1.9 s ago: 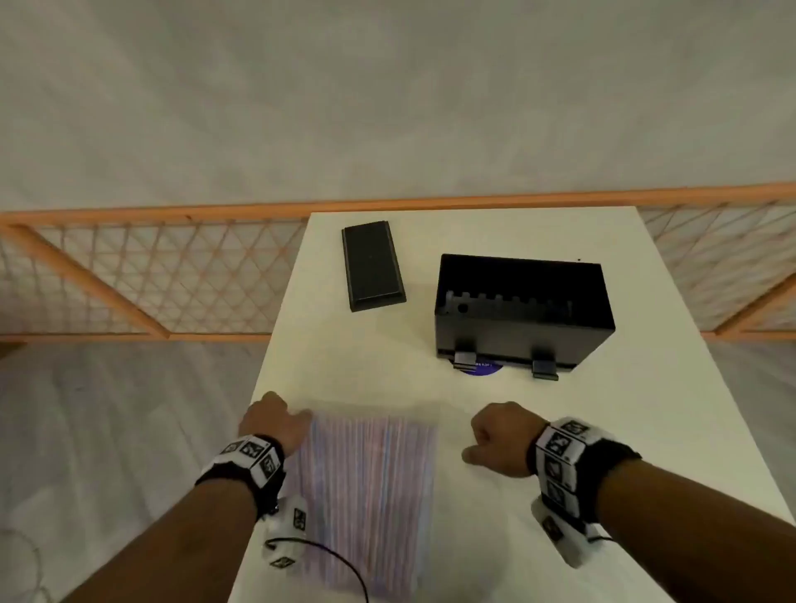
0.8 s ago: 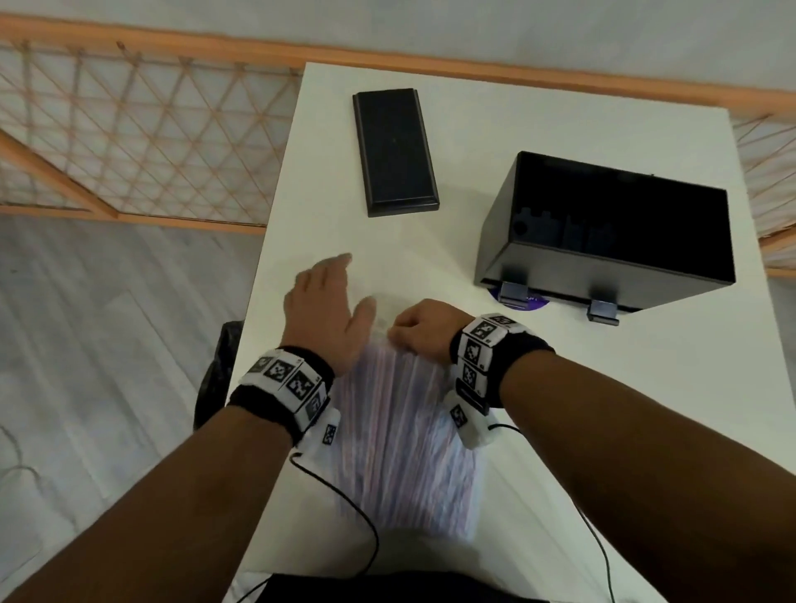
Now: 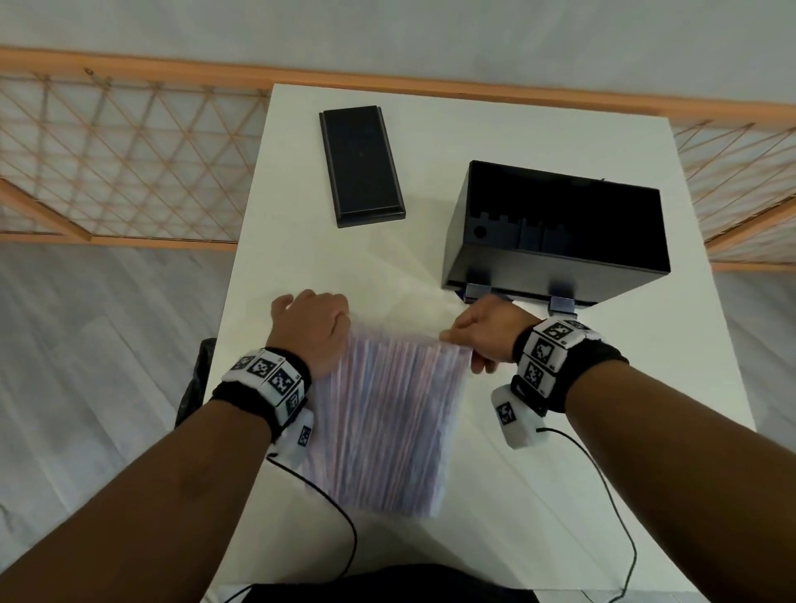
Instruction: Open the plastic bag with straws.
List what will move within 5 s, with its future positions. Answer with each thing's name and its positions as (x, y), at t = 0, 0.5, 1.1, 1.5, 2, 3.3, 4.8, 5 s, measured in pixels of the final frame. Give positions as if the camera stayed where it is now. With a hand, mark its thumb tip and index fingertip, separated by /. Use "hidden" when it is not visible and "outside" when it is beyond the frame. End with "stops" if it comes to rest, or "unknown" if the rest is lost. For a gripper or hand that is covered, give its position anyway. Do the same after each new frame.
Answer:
clear plastic bag: (388, 416) (357, 335) (366, 255) (323, 220) (503, 156) (537, 135) (522, 191) (519, 176)
bundle of pink and blue striped straws: (388, 425) (359, 343) (360, 248) (319, 222) (513, 155) (538, 151) (517, 222) (515, 216)
left hand: (333, 311)/(336, 331) (271, 239)/(268, 281) (281, 226)/(346, 260) (270, 199)/(310, 199) (543, 126)/(509, 133) (539, 252)/(536, 189) (543, 242)/(509, 169) (555, 194)/(499, 150)
right hand: (439, 331)/(451, 351) (426, 253)/(425, 286) (425, 208)/(403, 229) (406, 158)/(385, 187) (594, 84)/(536, 142) (536, 243)/(571, 144) (524, 291)/(553, 196) (523, 277)/(560, 177)

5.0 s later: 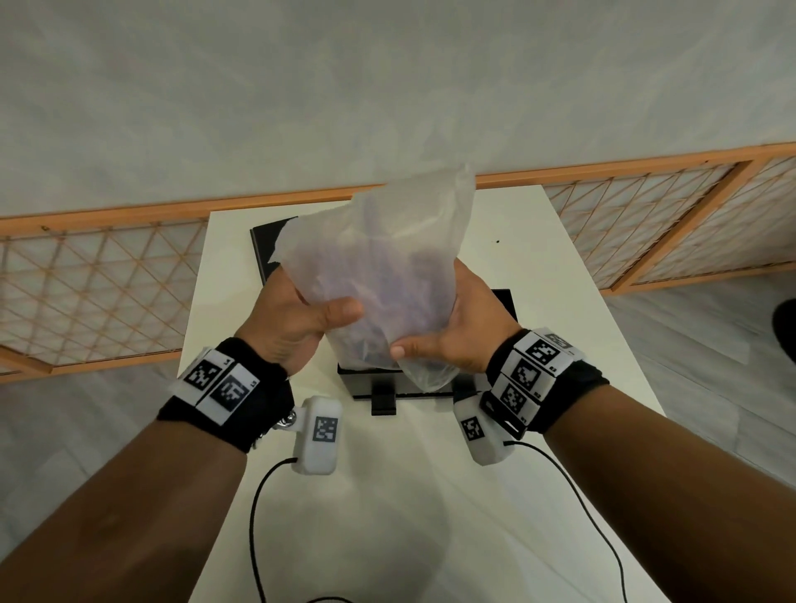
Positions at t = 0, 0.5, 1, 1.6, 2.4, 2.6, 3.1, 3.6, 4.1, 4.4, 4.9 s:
clear plastic bag: (383, 267) (374, 280) (377, 280) (372, 275) (375, 263) (378, 261) (373, 267) (374, 260) (360, 266) (353, 253) (367, 271)
bundle of pink and blue striped straws: (386, 298) (381, 305) (377, 308) (373, 310) (375, 308) (379, 306) (374, 310) (373, 318) stops
left hand: (368, 291)/(358, 253) (362, 272)/(359, 250) (330, 236)/(340, 233) (333, 212)/(323, 213) (348, 205)/(339, 206) (365, 198)/(355, 202) (345, 209)/(340, 212) (351, 198)/(349, 221) (342, 214)/(356, 222) (327, 216)/(343, 219) (346, 237)/(341, 225)
right hand: (392, 348)/(411, 264) (372, 358)/(386, 272) (375, 347)/(391, 278) (396, 260)/(386, 268) (388, 237)/(381, 228) (388, 230)/(381, 216) (391, 244)/(391, 254) (371, 272)/(378, 217) (367, 230)/(391, 266) (370, 227)/(410, 266) (366, 241)/(377, 260)

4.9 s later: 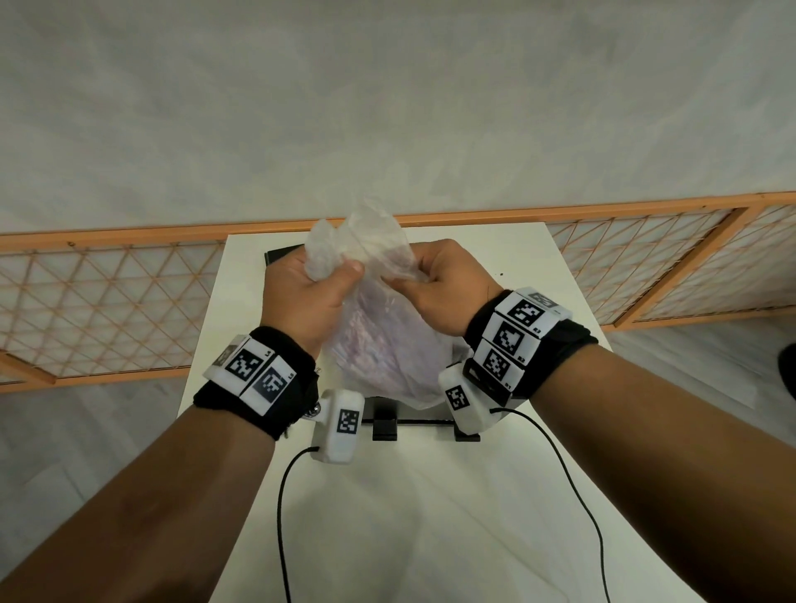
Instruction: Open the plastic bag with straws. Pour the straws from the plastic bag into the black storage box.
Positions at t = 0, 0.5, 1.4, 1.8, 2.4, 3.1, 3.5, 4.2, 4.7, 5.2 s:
clear plastic bag: (377, 298) (361, 259) (363, 200) (424, 166) (357, 208) (320, 233) (270, 294) hidden hidden (277, 350)
left hand: (359, 265)/(355, 254) (354, 240)/(350, 234) (357, 250)/(321, 281) (394, 255)/(387, 222) (370, 252)/(363, 249) (308, 219)/(294, 198) (265, 311)/(248, 292) (327, 389)/(297, 346) (375, 371)/(349, 397) (362, 343)/(356, 393)
right hand: (378, 270)/(387, 288) (391, 231)/(383, 249) (398, 219)/(394, 218) (399, 224)/(393, 221) (396, 208)/(416, 216) (379, 254)/(400, 226) (432, 355)/(443, 355) (419, 401)/(420, 397) (410, 398)/(431, 405) (411, 392)/(423, 400)

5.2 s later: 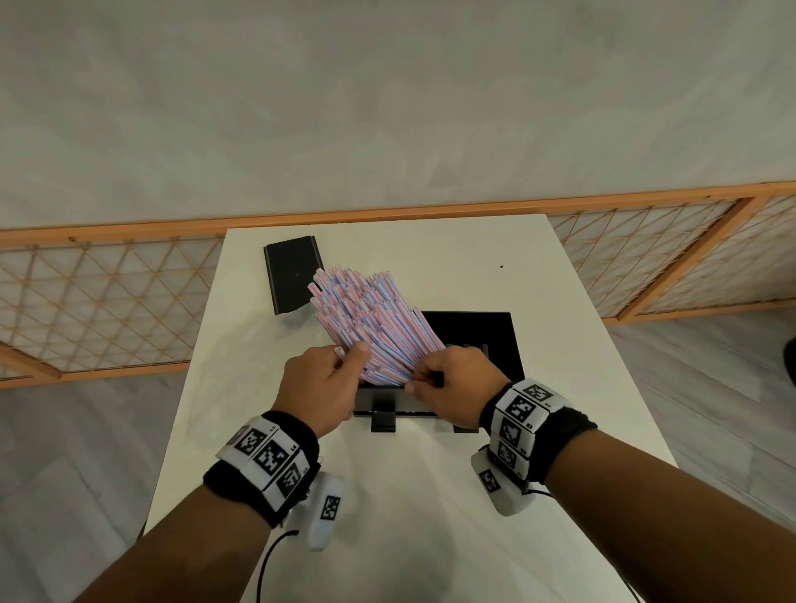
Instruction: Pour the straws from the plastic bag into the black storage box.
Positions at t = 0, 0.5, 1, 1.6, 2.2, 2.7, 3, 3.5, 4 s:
left hand: (358, 335)/(352, 385) (345, 333)/(359, 372) (367, 324)/(386, 374) (383, 342)/(396, 376) (348, 324)/(347, 363) (356, 324)/(362, 360) (349, 318)/(344, 347) (375, 333)/(353, 337) (371, 335)/(353, 344)
right hand: (407, 384)/(419, 392) (427, 394)/(430, 395) (411, 378)/(407, 380) (409, 379)/(415, 380) (406, 400)/(419, 390) (404, 376)/(432, 382) (424, 370)/(469, 365) (429, 377)/(423, 354) (421, 349)/(436, 319)

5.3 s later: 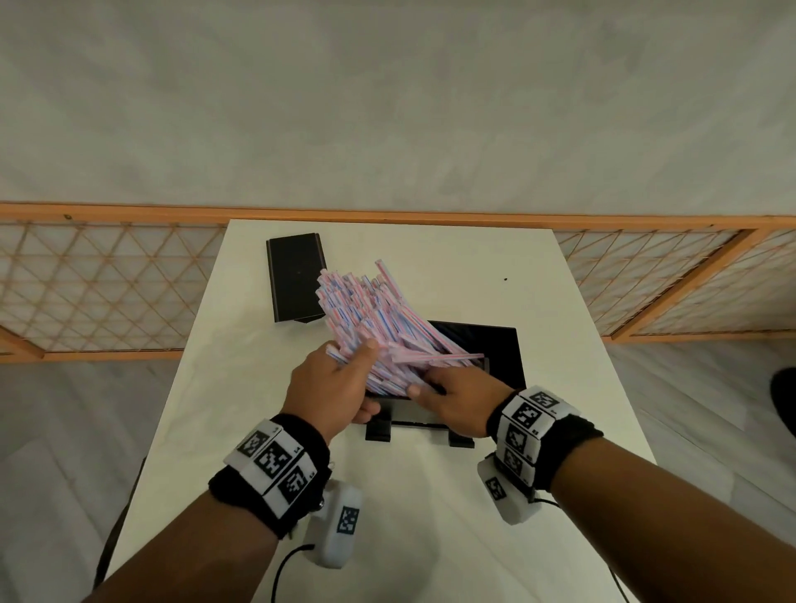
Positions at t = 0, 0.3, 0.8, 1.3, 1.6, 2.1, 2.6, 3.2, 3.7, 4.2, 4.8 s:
left hand: (372, 335)/(374, 351) (377, 337)/(369, 349) (377, 339)/(348, 345) (361, 328)/(356, 343) (349, 317)/(329, 331) (335, 318)/(329, 332) (361, 320)/(347, 317) (381, 325)/(356, 331) (373, 327)/(357, 314) (357, 347)/(356, 376) (341, 327)/(330, 351)
right hand: (405, 390)/(429, 405) (415, 384)/(435, 393) (430, 361)/(445, 350) (417, 415)/(432, 410) (408, 417)/(412, 397) (393, 421)/(407, 403) (387, 421)/(397, 392) (377, 402)/(401, 396) (407, 428)/(422, 411) (388, 427)/(416, 418) (408, 421)/(436, 400)

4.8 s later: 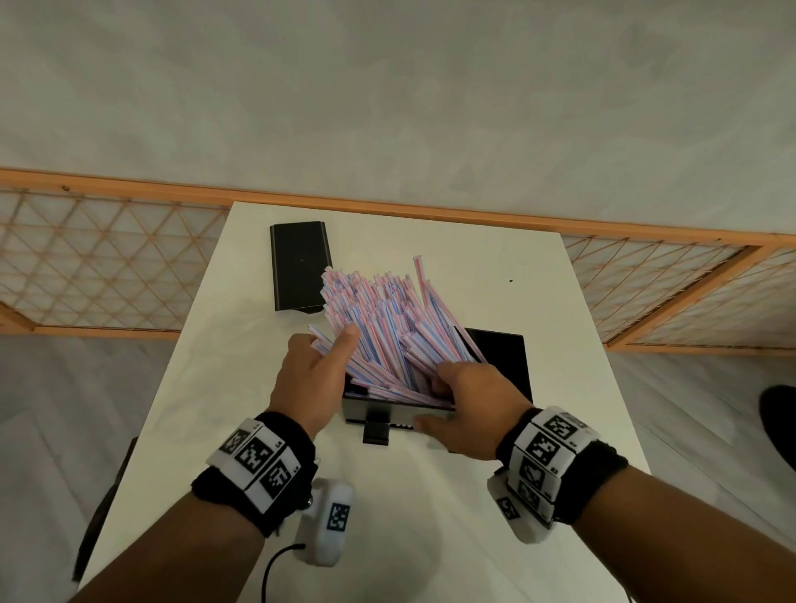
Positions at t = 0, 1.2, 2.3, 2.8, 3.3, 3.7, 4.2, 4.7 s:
left hand: (347, 319)/(334, 343) (403, 358)/(364, 334) (356, 345)/(354, 364) (373, 339)/(374, 363) (342, 314)/(323, 355) (365, 319)/(343, 353) (367, 318)/(348, 321) (376, 332)/(349, 320)
right hand: (410, 420)/(440, 400) (385, 412)/(411, 395) (393, 411)/(419, 404) (411, 422)/(435, 409) (392, 407)/(422, 403) (385, 402)/(408, 390) (419, 422)/(438, 400) (393, 423)/(421, 415)

